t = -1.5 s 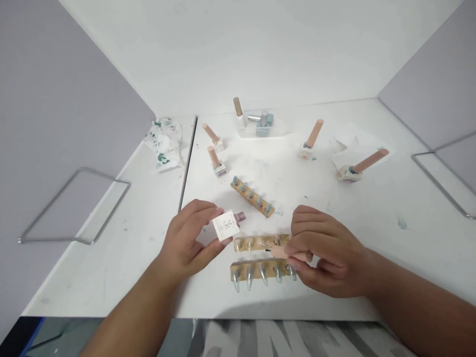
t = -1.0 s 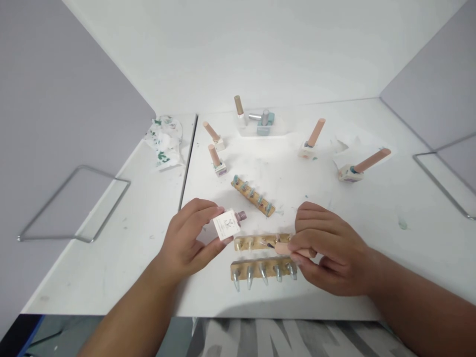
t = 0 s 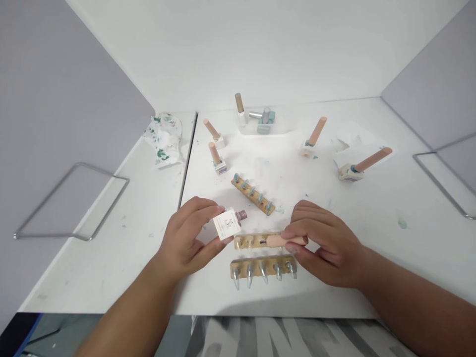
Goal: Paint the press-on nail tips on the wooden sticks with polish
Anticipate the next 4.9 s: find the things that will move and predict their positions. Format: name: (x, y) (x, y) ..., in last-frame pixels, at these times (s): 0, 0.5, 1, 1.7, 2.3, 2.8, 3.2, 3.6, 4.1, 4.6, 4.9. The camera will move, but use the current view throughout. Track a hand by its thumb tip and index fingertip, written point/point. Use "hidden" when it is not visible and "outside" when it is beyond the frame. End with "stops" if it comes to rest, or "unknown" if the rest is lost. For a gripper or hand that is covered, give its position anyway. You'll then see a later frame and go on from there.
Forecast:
peach polish brush cap: (284, 241) (282, 238) (280, 240) (280, 238) (282, 245) (282, 235) (280, 238) (284, 242) (283, 239) (290, 254) (287, 258)
right hand: (291, 241)/(289, 245) (289, 236)/(289, 239) (286, 242)/(284, 244) (288, 244)/(283, 246) (288, 245)/(282, 248) (288, 238)/(283, 240) (286, 248)/(282, 245) (291, 243)/(288, 247) (289, 242)/(287, 244) (296, 257)/(290, 265) (292, 263)/(289, 266)

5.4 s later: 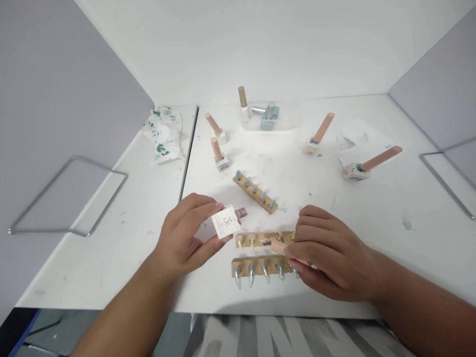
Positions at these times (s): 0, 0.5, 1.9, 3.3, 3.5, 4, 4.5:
right hand: (294, 256)/(287, 260) (300, 254)/(294, 260) (301, 254)/(300, 259) (300, 259)/(294, 267) (299, 263)/(294, 269) (301, 251)/(296, 252) (296, 261)/(295, 266)

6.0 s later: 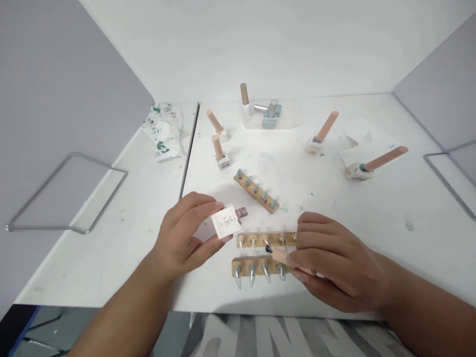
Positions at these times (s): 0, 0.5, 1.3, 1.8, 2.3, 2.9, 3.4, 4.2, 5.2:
white square nail polish bottle: (228, 221) (227, 220) (228, 222) (228, 222) (227, 221) (228, 221) (228, 222) (218, 234) (208, 244)
peach polish brush cap: (292, 261) (296, 260) (291, 250) (295, 257) (301, 255) (292, 251) (300, 263) (315, 253) (307, 230)
left hand: (225, 230)/(227, 209) (224, 230)/(226, 208) (226, 231)/(229, 209) (226, 230)/(229, 208) (226, 231)/(227, 210) (225, 230)/(228, 209) (225, 231)/(228, 209) (216, 244)/(219, 223) (207, 256)/(206, 234)
right hand: (299, 268)/(289, 269) (303, 264)/(294, 270) (297, 256)/(293, 259) (303, 260)/(300, 270) (310, 257)/(305, 264) (298, 254)/(296, 258) (302, 262)/(295, 269) (323, 257)/(321, 256) (316, 224)/(311, 227)

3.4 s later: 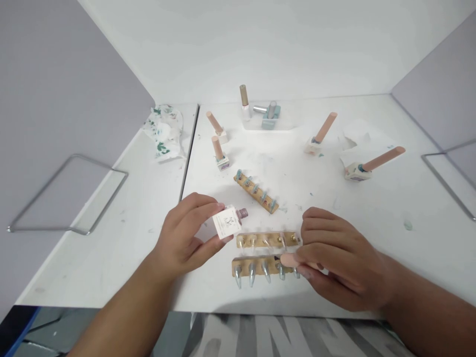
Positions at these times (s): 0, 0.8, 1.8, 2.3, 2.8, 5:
white square nail polish bottle: (228, 222) (218, 233) (209, 244) (211, 247) (209, 248) hidden
peach polish brush cap: (299, 262) (314, 251) (306, 230) (296, 223) (306, 214) (268, 274)
left hand: (225, 231)/(228, 209) (216, 243)/(219, 222) (207, 256)/(206, 234) stops
right hand: (301, 261)/(294, 267) (322, 255)/(319, 254) (315, 223)/(310, 226) (305, 220)/(306, 225) (313, 210)/(311, 213) (279, 286)/(272, 267)

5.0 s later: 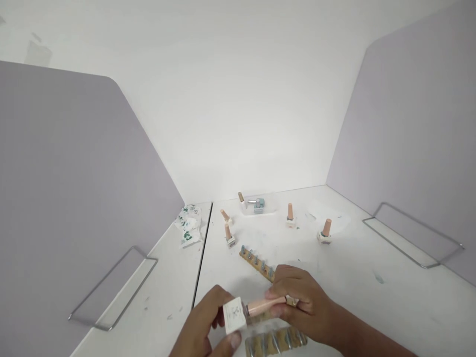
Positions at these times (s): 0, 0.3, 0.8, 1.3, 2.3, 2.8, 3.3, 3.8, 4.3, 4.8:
peach polish brush cap: (266, 304) (264, 268) (268, 264) (268, 271) (273, 293) (274, 284) (273, 297) (274, 290) stops
right hand: (273, 310)/(268, 301) (270, 272)/(268, 272) (273, 267)/(270, 264) (272, 272)/(271, 271) (275, 286)/(276, 293) (275, 280)/(278, 287) (274, 292)/(279, 299) (273, 289)/(280, 293) stops

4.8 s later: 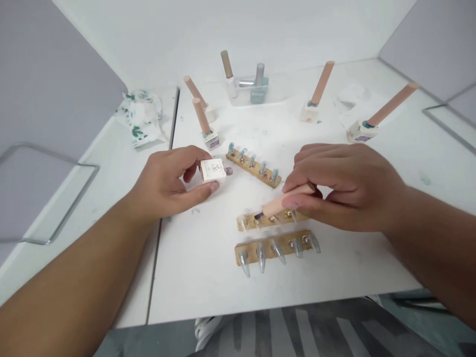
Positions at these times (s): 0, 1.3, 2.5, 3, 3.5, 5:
peach polish brush cap: (285, 201) (282, 204) (284, 203) (286, 212) (288, 220) (289, 223)
right hand: (282, 198)/(297, 202) (278, 206)/(297, 208) (283, 200)/(304, 207) (286, 208)/(307, 218) (284, 221)/(304, 226) (284, 224)/(309, 228)

